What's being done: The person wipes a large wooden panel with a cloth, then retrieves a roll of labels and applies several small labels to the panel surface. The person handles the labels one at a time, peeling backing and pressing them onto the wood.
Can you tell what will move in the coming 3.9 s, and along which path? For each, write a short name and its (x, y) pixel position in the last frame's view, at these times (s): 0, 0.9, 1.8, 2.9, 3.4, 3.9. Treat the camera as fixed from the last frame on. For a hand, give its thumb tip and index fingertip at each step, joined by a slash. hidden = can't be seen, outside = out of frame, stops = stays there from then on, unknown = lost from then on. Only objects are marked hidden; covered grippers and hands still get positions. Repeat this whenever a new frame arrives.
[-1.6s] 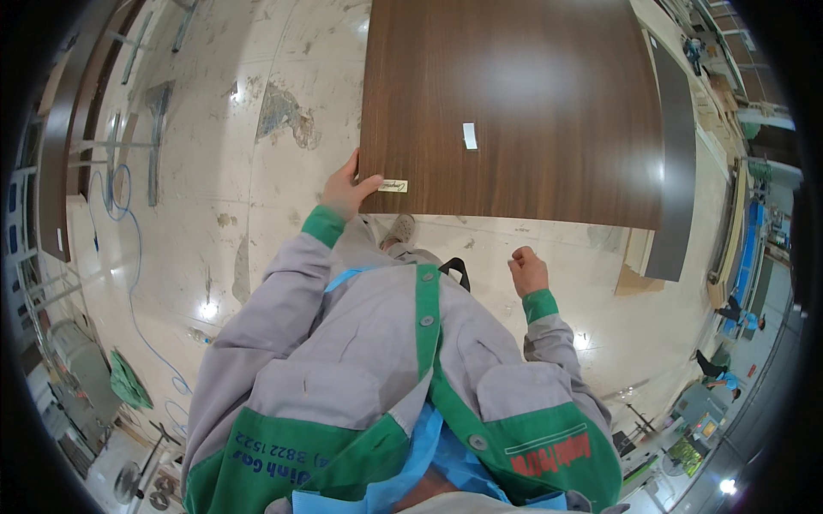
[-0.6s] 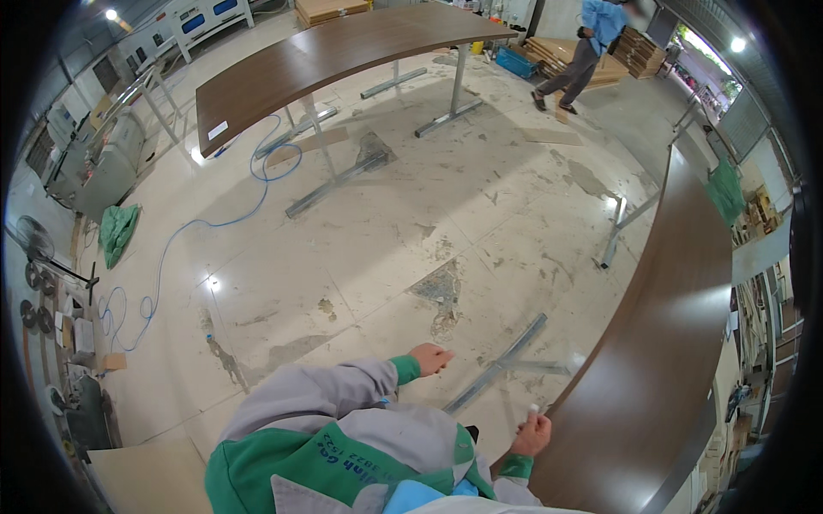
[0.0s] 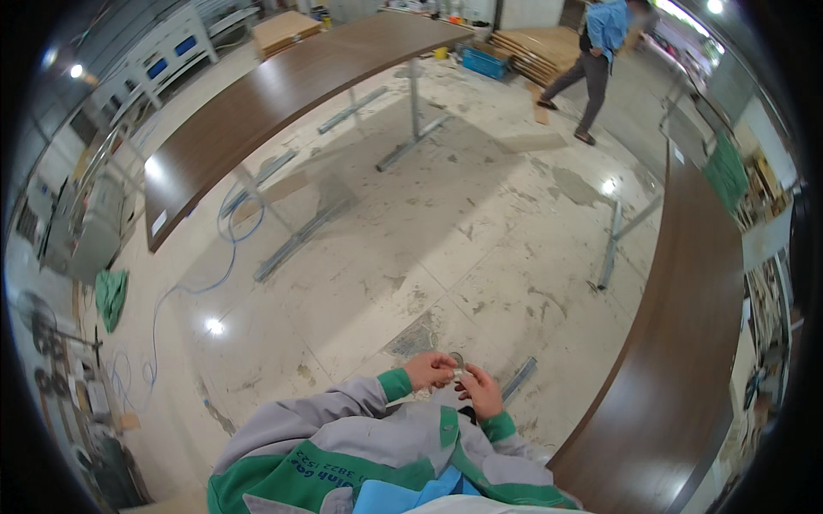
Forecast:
small gold label with white backing: (458, 371) (535, 128) (519, 39) (484, 17) (461, 16) (451, 18)
left hand: (453, 373)/(455, 367) (528, 122)/(528, 125) (513, 37)/(512, 37) (484, 16)/(483, 18) (461, 13)/(459, 15) (453, 14)/(451, 17)
right hand: (467, 377)/(462, 375) (542, 132)/(540, 135) (524, 39)/(521, 41) (485, 17)/(484, 18) (460, 16)/(459, 18) (450, 18)/(451, 21)

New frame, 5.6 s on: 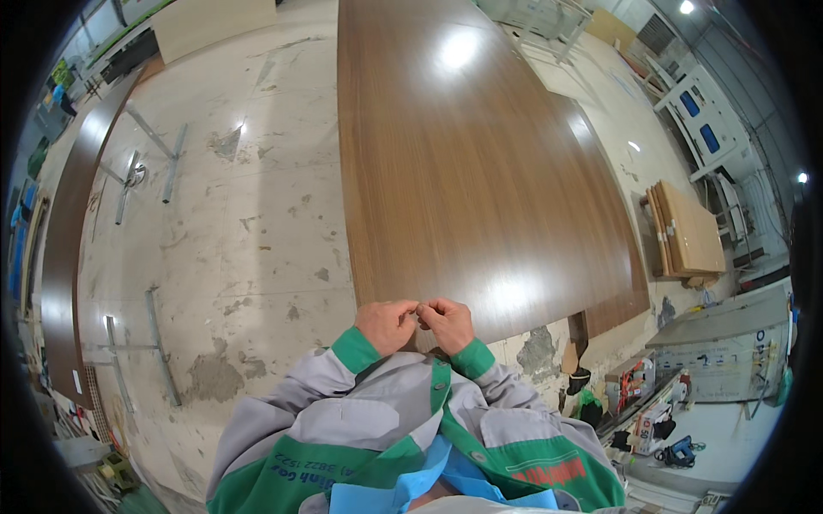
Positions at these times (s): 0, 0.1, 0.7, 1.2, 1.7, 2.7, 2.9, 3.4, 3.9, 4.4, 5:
small gold label with white backing: (417, 312) (419, 312) (428, 310) (430, 299) (418, 298) (426, 293) (427, 292) (423, 292) (420, 294) stops
left hand: (409, 315)/(417, 309) (410, 315)/(417, 306) (422, 311)/(423, 305) (413, 286)/(422, 289) (416, 285)/(420, 285) (419, 298)/(419, 287) (421, 297)/(416, 286) (416, 297)/(402, 283) (413, 301)/(404, 290) (413, 300)/(403, 289) (406, 302)/(395, 295)
right hand: (422, 307)/(419, 313) (422, 305)/(419, 311) (432, 303)/(428, 308) (440, 296)/(434, 303) (436, 296)/(430, 295) (431, 298)/(429, 293) (431, 298)/(429, 292) (427, 299)/(426, 295) (425, 301)/(423, 297) (422, 300)/(422, 296) (421, 303)/(418, 304)

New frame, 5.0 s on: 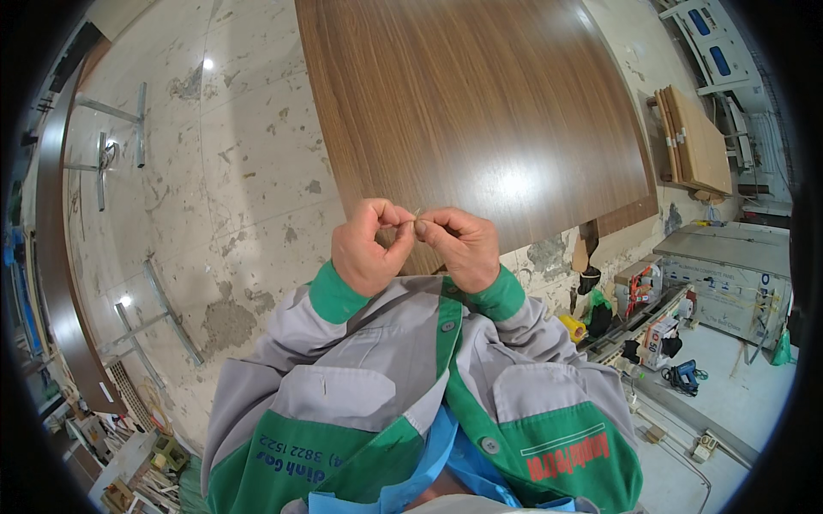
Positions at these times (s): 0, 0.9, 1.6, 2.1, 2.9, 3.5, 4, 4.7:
left hand: (404, 226)/(388, 220) (408, 226)/(386, 208) (400, 211)/(380, 199) (398, 213)/(377, 198) (400, 222)/(387, 211) (411, 218)/(396, 208) (405, 221)/(386, 214) (406, 224)/(393, 219)
right hand: (423, 226)/(419, 226) (423, 222)/(422, 222) (435, 206)/(429, 210) (426, 206)/(427, 205) (414, 221)/(412, 214) (424, 216)/(425, 216) (420, 224)/(421, 221) (420, 221)/(415, 218)

